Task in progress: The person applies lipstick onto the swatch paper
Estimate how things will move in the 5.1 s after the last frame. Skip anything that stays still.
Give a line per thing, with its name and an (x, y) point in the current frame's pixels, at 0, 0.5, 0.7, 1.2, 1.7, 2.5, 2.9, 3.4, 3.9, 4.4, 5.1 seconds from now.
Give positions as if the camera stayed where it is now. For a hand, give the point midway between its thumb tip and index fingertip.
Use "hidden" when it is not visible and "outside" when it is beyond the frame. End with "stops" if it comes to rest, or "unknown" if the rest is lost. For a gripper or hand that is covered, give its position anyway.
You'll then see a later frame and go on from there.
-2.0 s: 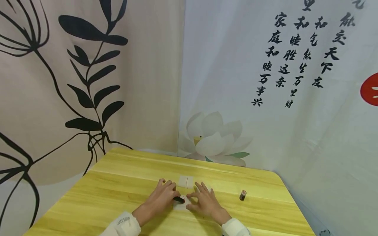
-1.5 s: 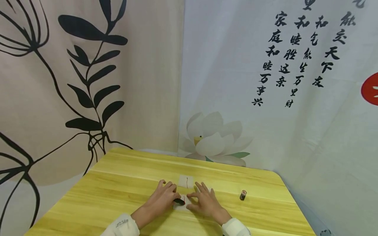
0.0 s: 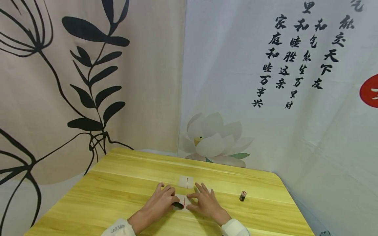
black lipstick tube with red tip: (178, 205) (178, 206) (178, 206) (179, 195) (182, 183) (187, 182) (186, 182) (188, 182) stops
left hand: (173, 204) (172, 206) (173, 206) (173, 196) (178, 185) (185, 185) (183, 186) (186, 186) stops
right hand: (183, 202) (183, 202) (183, 202) (184, 199) (185, 184) (186, 181) (185, 180) (187, 181) stops

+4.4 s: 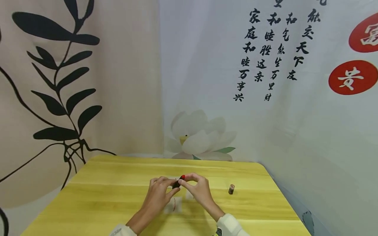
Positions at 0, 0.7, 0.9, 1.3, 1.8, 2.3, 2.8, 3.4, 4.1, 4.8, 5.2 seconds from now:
black lipstick tube with red tip: (178, 182) (176, 182) (176, 182) (176, 182) (176, 183) (178, 183) (178, 182) (180, 183) (179, 184) (171, 188) (171, 190)
left hand: (176, 187) (174, 187) (174, 187) (174, 187) (174, 187) (176, 186) (177, 188) (178, 189) (176, 190) (169, 192) (169, 195)
right hand: (177, 181) (176, 180) (175, 181) (175, 181) (175, 181) (176, 180) (176, 180) (177, 182) (175, 183) (215, 178) (226, 188)

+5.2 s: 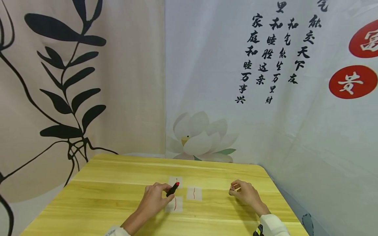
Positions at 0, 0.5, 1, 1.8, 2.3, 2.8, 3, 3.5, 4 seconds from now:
black lipstick tube with red tip: (172, 189) (176, 190) (181, 190) (180, 189) stops
small dark lipstick cap: (232, 191) (219, 179) (196, 177) (187, 184) (185, 184) (185, 184) (185, 184) (184, 186) (183, 187)
left hand: (171, 194) (175, 194) (179, 194) (180, 192) stops
right hand: (226, 188) (216, 176) (194, 175) (185, 180) (183, 180) (184, 181) (183, 182) stops

